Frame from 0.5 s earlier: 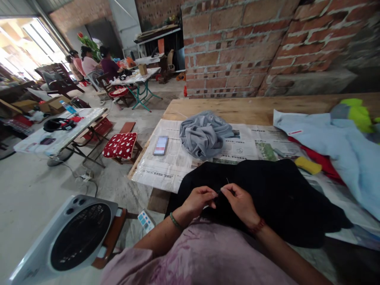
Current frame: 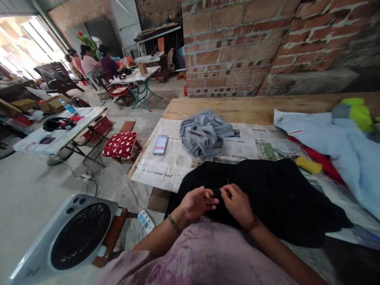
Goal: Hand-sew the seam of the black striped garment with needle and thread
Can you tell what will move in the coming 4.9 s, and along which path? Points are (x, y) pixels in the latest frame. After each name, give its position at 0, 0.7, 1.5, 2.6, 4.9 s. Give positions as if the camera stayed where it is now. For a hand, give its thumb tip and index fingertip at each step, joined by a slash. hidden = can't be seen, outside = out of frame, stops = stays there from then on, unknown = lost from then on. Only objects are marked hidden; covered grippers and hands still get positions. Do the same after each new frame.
black garment with white stripes: (261, 196) (260, 197) (258, 202) (256, 197) (271, 192)
sewing needle with thread: (228, 182) (257, 180) (241, 162) (225, 148) (214, 141)
left hand: (203, 187)/(207, 196) (201, 184)/(207, 186) (209, 200)/(215, 199) (196, 172)/(205, 174) (215, 136)/(214, 140)
right hand: (222, 189)/(222, 193) (255, 188)/(248, 184) (248, 167)/(241, 160) (228, 153)/(223, 148) unknown

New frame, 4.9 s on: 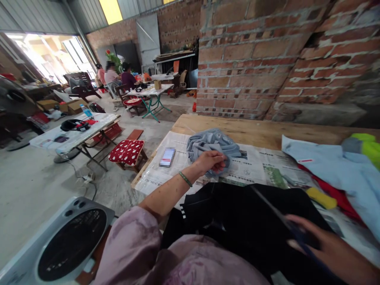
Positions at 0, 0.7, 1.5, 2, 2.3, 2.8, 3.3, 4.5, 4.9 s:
sewing needle with thread: (226, 161) (207, 163) (216, 212) (227, 219) (233, 218) (235, 208) (238, 210) (267, 229) (251, 225)
dark-handled scissors: hidden (246, 208) (308, 238) outside stops
left hand: (227, 156)/(226, 160) (207, 161)/(209, 163) (217, 213)/(222, 209) (229, 226)/(237, 221) (231, 232)/(241, 227) (236, 238)/(244, 235) (231, 223)/(231, 219) (160, 210)/(157, 213) (149, 212)/(150, 211)

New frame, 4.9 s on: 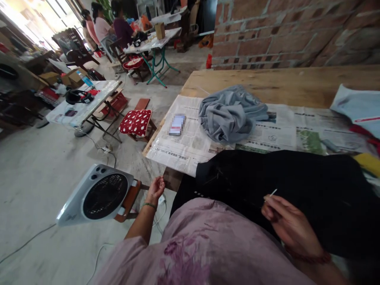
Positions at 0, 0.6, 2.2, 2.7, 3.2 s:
black garment with white stripes: (291, 190) (291, 190) (291, 190) (282, 179) (267, 181)
sewing needle with thread: (273, 192) (268, 193) (254, 180) (233, 170) (217, 162)
left hand: (160, 177)/(161, 177) (149, 172)/(149, 172) (244, 182)/(249, 184) (237, 171)/(237, 175) (221, 164)/(217, 166)
right hand: (267, 198)/(266, 199) (262, 199)/(261, 199) (255, 181)/(249, 183) (312, 177)/(307, 168) (333, 179)/(339, 175)

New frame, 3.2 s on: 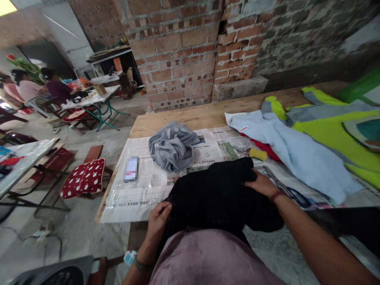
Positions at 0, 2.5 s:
sewing needle with thread: (169, 204) (188, 243)
left hand: (172, 206)/(171, 207) (189, 247)/(188, 244)
right hand: (243, 181)/(245, 177) (264, 203)/(269, 202)

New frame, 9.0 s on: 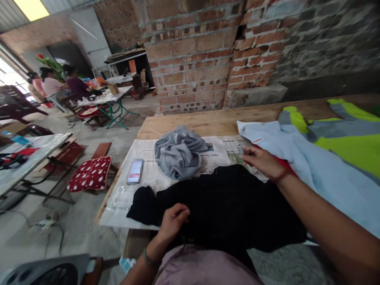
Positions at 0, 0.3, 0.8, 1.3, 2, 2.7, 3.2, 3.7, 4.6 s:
sewing needle with thread: (188, 210) (189, 210) (183, 229) (186, 238) (184, 229) (136, 224) (81, 259) (96, 240) (191, 240)
small grey thread spool: hidden (205, 207) (193, 231) (192, 234) (192, 226) (195, 215) (189, 206) (195, 205) (195, 206)
left hand: (189, 212)/(189, 214) (193, 216)/(192, 219) (187, 239)/(185, 237) (190, 243)/(190, 239) (185, 237)/(184, 238) (138, 230)/(139, 228) (85, 258)/(86, 261) (113, 233)/(116, 233) (191, 243)/(192, 245)

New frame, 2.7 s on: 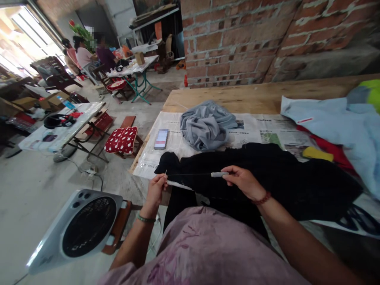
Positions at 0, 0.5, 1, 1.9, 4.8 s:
sewing needle with thread: (166, 173) (125, 188) (138, 175) (214, 191) (205, 186)
small grey thread spool: (220, 174) (213, 168) (218, 168) stops
left hand: (168, 177)/(167, 177) (128, 187)/(128, 190) (150, 173)/(152, 174) (214, 193)/(215, 195) (206, 192)/(203, 194)
right hand: (222, 176)/(222, 172) (216, 170)/(215, 167) (223, 165)/(219, 161) (217, 193)/(214, 193) unknown

